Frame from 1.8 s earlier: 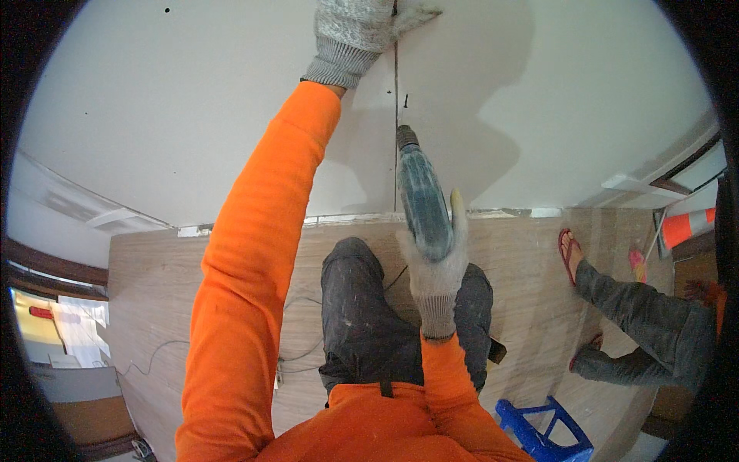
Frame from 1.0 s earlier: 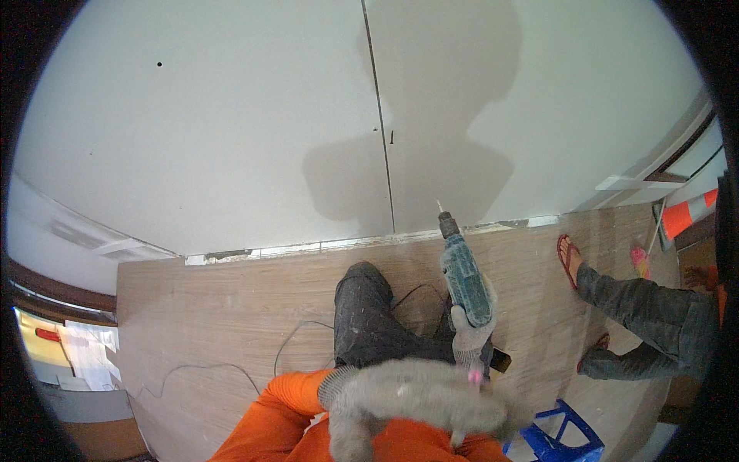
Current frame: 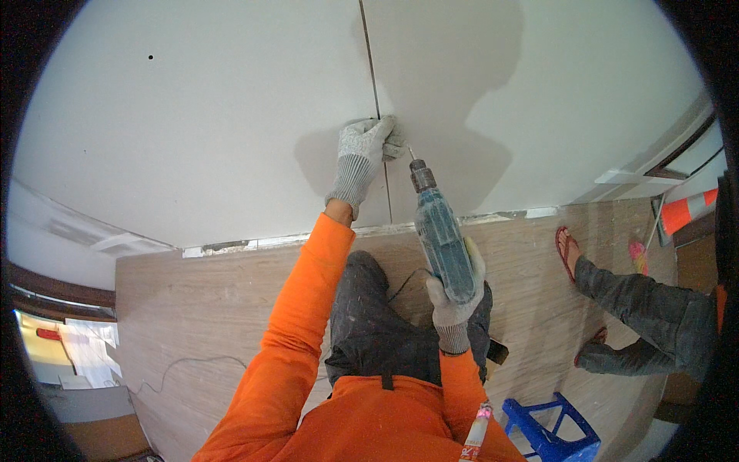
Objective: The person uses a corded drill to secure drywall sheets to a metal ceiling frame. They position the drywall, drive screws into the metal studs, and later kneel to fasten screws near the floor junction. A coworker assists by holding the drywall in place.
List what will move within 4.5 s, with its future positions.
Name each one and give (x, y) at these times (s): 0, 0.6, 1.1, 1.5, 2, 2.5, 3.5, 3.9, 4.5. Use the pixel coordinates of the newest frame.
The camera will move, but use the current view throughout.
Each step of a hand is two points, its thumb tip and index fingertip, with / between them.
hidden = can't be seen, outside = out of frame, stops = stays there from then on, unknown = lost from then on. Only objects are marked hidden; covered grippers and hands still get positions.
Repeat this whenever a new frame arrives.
teal corded drill: (441, 237) (436, 229) (429, 230) (428, 228) (424, 225) (422, 227) (413, 224) stops
left hand: (391, 119)/(396, 128) (396, 124)/(410, 128) (394, 132)/(411, 133) (390, 130)/(404, 132) (390, 125)/(403, 129) (389, 123)/(401, 128) (403, 149)/(422, 161) stops
right hand: (423, 279)/(469, 241) (418, 267)/(465, 230) (409, 267)/(458, 233) (408, 266)/(456, 230) (400, 265)/(451, 229) (399, 262)/(451, 226) (391, 258)/(439, 225) stops

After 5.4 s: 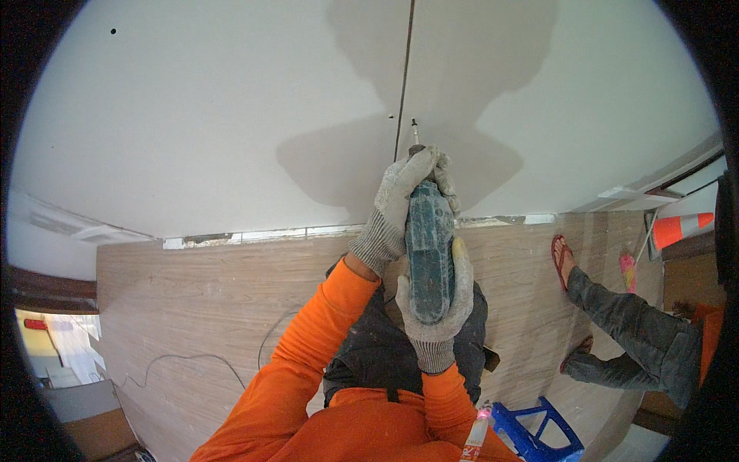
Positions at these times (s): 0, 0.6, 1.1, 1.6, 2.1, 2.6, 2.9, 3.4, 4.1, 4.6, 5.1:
teal corded drill: (428, 243) (427, 238) (425, 236) (423, 235) (425, 233) (427, 231) (424, 228) (416, 209) (362, 373) (358, 389) (367, 390)
left hand: (424, 152)/(445, 165) (420, 146)/(442, 159) (420, 144)/(440, 157) (418, 142)/(439, 158) (419, 137)/(439, 155) (421, 137)/(440, 151) (416, 131)/(439, 149) (405, 127)/(428, 149) (350, 330)/(371, 345) (343, 351)/(366, 362) (363, 353)/(382, 363)
right hand: (401, 277)/(460, 248) (398, 271)/(457, 240) (398, 266)/(458, 236) (396, 266)/(455, 237) (398, 266)/(455, 235) (401, 265)/(455, 230) (401, 262)/(454, 229) (395, 247)/(448, 212) (487, 358)/(491, 353) (474, 338)/(474, 339) (490, 352)/(494, 354)

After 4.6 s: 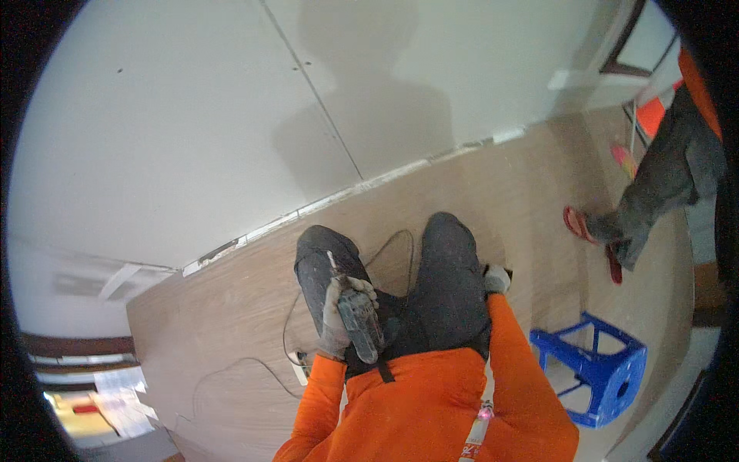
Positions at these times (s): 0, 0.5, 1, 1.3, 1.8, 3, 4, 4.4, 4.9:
teal corded drill: (357, 318) (367, 317) (406, 330) (401, 330) (401, 331) (414, 224) hidden (74, 385) hidden
black drywall screw: hidden hidden (425, 265) (415, 262) (420, 263) outside hidden hidden hidden
left hand: (332, 280)/(358, 288) (351, 277)/(374, 286) (417, 305)/(422, 304) (413, 303)/(419, 303) (417, 301)/(420, 304) (253, 45)/(341, 68) unknown
right hand: (487, 268)/(489, 271) (509, 277)/(514, 280) (424, 246)/(425, 223) (409, 252)/(412, 226) (409, 255)/(410, 230) (377, 296)/(447, 163) unknown

